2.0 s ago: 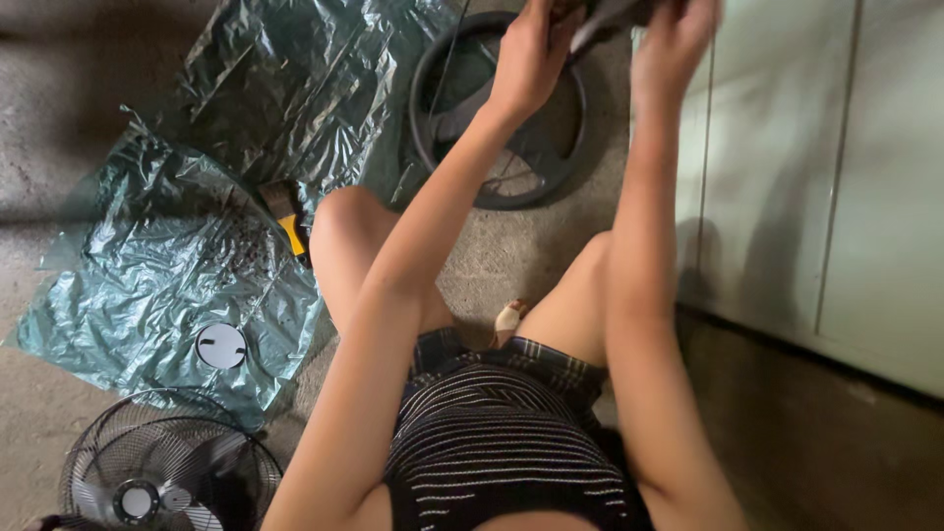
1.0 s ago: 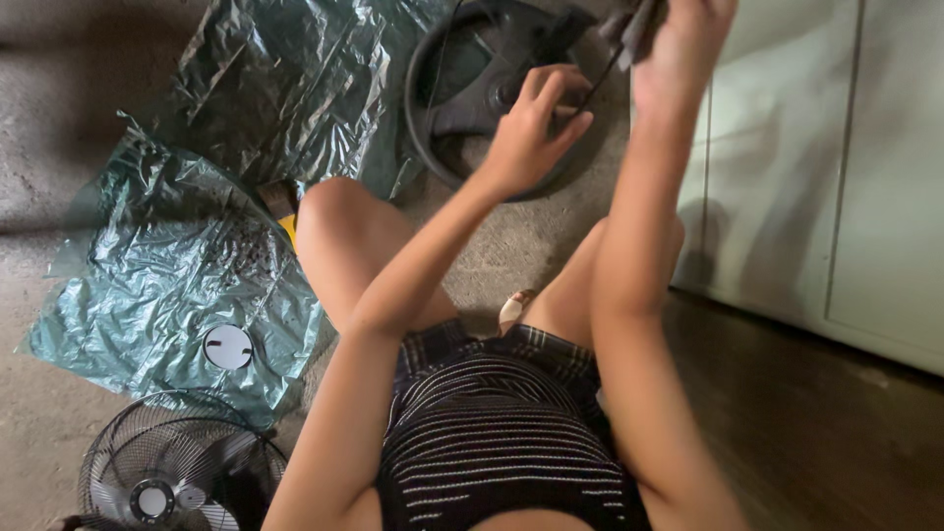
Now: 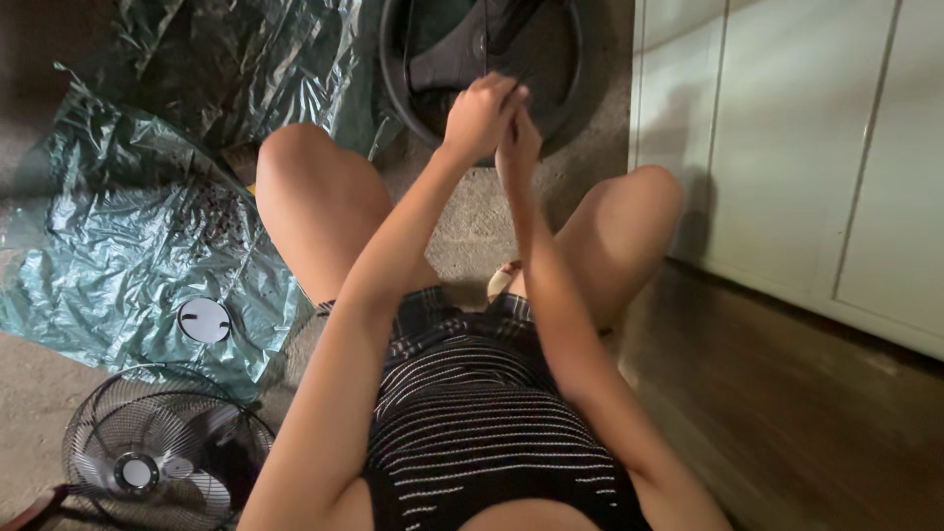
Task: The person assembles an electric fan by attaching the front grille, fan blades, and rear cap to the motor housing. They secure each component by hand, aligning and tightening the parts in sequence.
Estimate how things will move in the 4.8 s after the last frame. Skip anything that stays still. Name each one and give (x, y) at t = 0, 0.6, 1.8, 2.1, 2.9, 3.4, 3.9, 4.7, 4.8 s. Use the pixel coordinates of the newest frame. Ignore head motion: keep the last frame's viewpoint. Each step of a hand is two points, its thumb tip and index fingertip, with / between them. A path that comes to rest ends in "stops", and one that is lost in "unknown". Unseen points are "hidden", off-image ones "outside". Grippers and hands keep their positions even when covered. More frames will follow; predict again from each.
gray cleaning cloth: hidden hidden (466, 232) (467, 178) (478, 205) (449, 187) (489, 195) (471, 159) (509, 154)
black power cord: (485, 52) (449, 187) (444, 179) (457, 151) (371, 46) (435, 152) (338, 44) (408, 52) (389, 55)
left hand: (523, 91)/(513, 87) (518, 46)/(517, 50) unknown
right hand: (508, 110)/(508, 101) (461, 157)/(462, 153) (464, 204)/(465, 204) (471, 143)/(471, 142) (470, 200)/(470, 199) (458, 187)/(453, 167) (488, 181)/(488, 183) (481, 157)/(477, 150) (533, 125)/(529, 124)

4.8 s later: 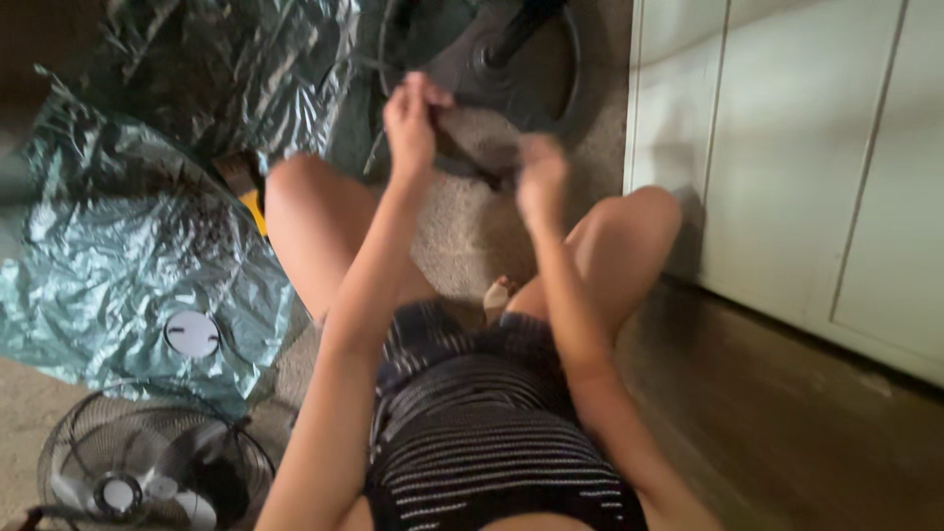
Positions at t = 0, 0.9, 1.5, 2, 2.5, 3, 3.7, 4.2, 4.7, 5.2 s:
gray cleaning cloth: (513, 170) (554, 21) (561, 46) (496, 75) (532, 68) outside outside (630, 135) (472, 60) (457, 16)
black power cord: (395, 71) (398, 49) (391, 49) (399, 47) (401, 49) (395, 42) (437, 35) (370, 49) (278, 36) (272, 14)
left hand: (413, 73)/(430, 98) (424, 74)/(442, 105) (413, 69)/(437, 100) (422, 74)/(442, 105) (422, 72)/(443, 103) (412, 63)/(433, 92) (437, 47)/(458, 80) (396, 46)/(423, 77) (298, 30)/(338, 52) (277, 26)/(324, 56)
right hand: (537, 142)/(533, 140) outside (587, 14)/(577, 5) (508, 64)/(510, 75) (537, 43)/(555, 37) outside outside (610, 155)/(608, 131) (483, 74)/(475, 54) (424, 35)/(434, 15)

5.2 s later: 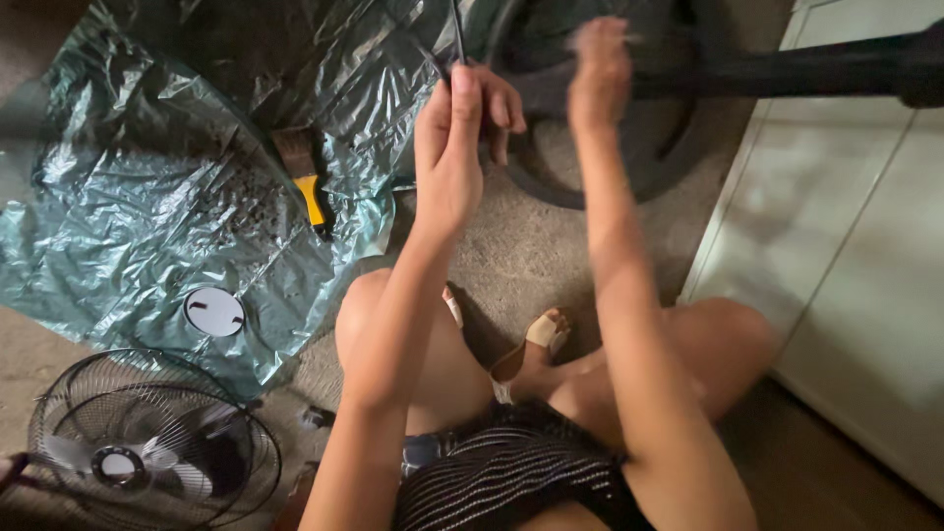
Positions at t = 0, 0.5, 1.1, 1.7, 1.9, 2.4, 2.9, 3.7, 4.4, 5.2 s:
gray cleaning cloth: (597, 35) (576, 74) (637, 107) (682, 131) (627, 118) (635, 117) (634, 182) (612, 196) (524, 165) (635, 37)
black power cord: (450, 52) (448, 43) (451, 48) (478, 58) (486, 57) (515, 44) (545, 54) (537, 62) (487, 38) (484, 0)
left hand: (456, 73)/(495, 112) (480, 61)/(516, 100) (477, 67)/(515, 106) (498, 76)/(532, 110) (513, 81)/(544, 116) (542, 67)/(564, 106) (567, 81)/(579, 122) (556, 80)/(570, 121) (511, 54)/(532, 86) (512, 27)/(516, 66)
right hand: (553, 48)/(568, 24) (542, 67)/(558, 53) (488, 133)/(503, 100) (690, 132)/(708, 114) (635, 117)/(640, 98) (622, 145)/(628, 121) (625, 189)/(632, 166) (600, 192)/(601, 181) (520, 190)/(520, 167) (643, 70)/(643, 68)

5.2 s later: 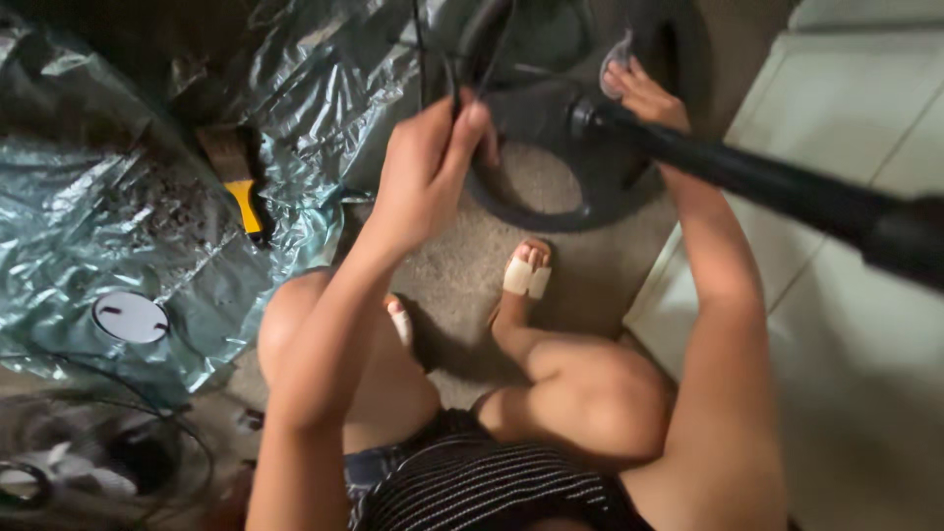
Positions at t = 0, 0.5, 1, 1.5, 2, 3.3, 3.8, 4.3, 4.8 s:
gray cleaning cloth: (615, 65) outside outside outside (613, 51) hidden (491, 15) (511, 171) (568, 197)
black power cord: (445, 66) (444, 38) (420, 47) (395, 64) (415, 70) (345, 76) (287, 69) (408, 74) (537, 105)
left hand: (477, 105)/(480, 141) (469, 90)/(472, 126) (441, 119)/(441, 150) (409, 144)/(419, 176) (440, 113)/(450, 149) (364, 98)/(403, 126) (307, 85)/(360, 117) (431, 87)/(462, 117) (567, 138)/(565, 172)
right hand: (619, 102)/(619, 99) (688, 29)/(676, 7) outside outside (624, 76)/(596, 62) outside (508, 14)/(483, 24) (512, 198)/(497, 184) (711, 59)/(704, 67)

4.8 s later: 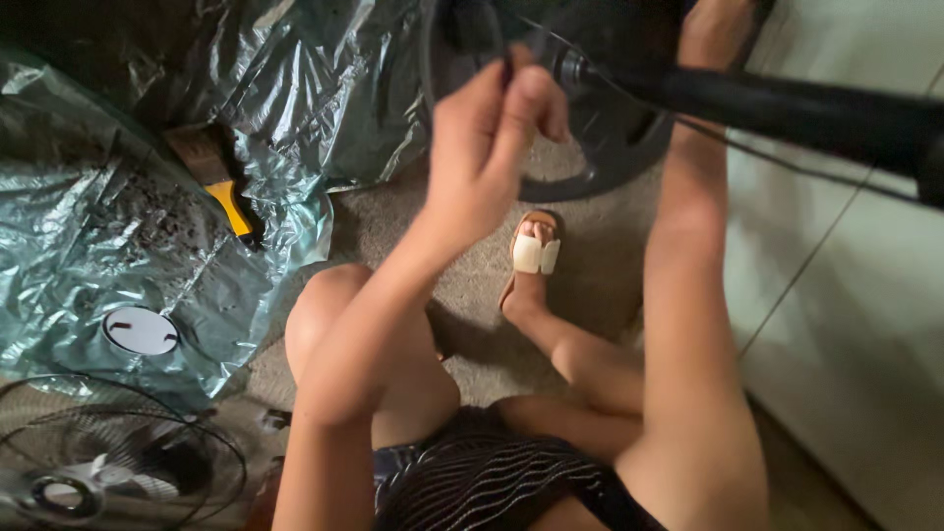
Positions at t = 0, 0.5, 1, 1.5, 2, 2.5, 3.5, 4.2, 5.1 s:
gray cleaning cloth: (567, 160) (624, 178) (615, 120) (614, 177) (602, 185) (604, 192) (608, 206) hidden (375, 358)
black power cord: (494, 41) (497, 8) (470, 24) (662, 110) (673, 120) (641, 112) (663, 108) (385, 52) (545, 81)
left hand: (533, 77)/(541, 122) (521, 10)/(539, 47) (487, 22)/(515, 59) (423, 13)/(457, 57) (502, 36)/(528, 73) (469, 29)/(492, 68) (443, 13)/(467, 56) (290, 2)/(333, 35) (566, 137)/(548, 96)
right hand: outside (617, 189)/(611, 183) (603, 136)/(605, 123) (603, 180)/(606, 176) (599, 185)/(603, 176) (463, 72)/(459, 49) (606, 193)/(614, 202) (366, 83)/(374, 61) (764, 343)/(801, 304)

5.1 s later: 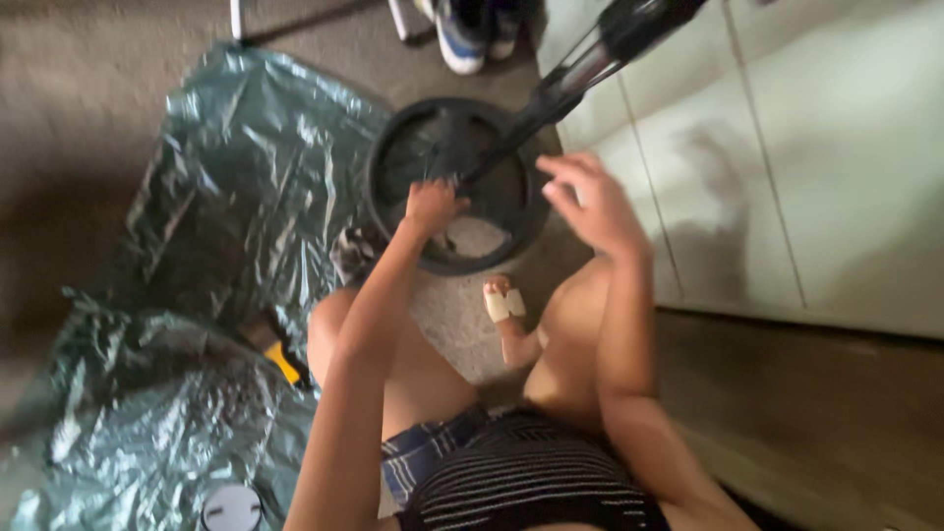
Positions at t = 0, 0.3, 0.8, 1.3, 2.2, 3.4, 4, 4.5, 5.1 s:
black power cord: (443, 184) (458, 226) hidden hidden hidden hidden hidden hidden hidden
left hand: (469, 204)/(450, 192) (463, 209)/(440, 208) (488, 215)/(495, 199) (607, 306)/(557, 266) outside outside outside outside outside
right hand: (547, 185)/(542, 160) (542, 187)/(533, 159) (525, 183)/(497, 161) (718, 218)/(665, 185) outside outside (149, 508)/(124, 511) (166, 462)/(158, 443) outside

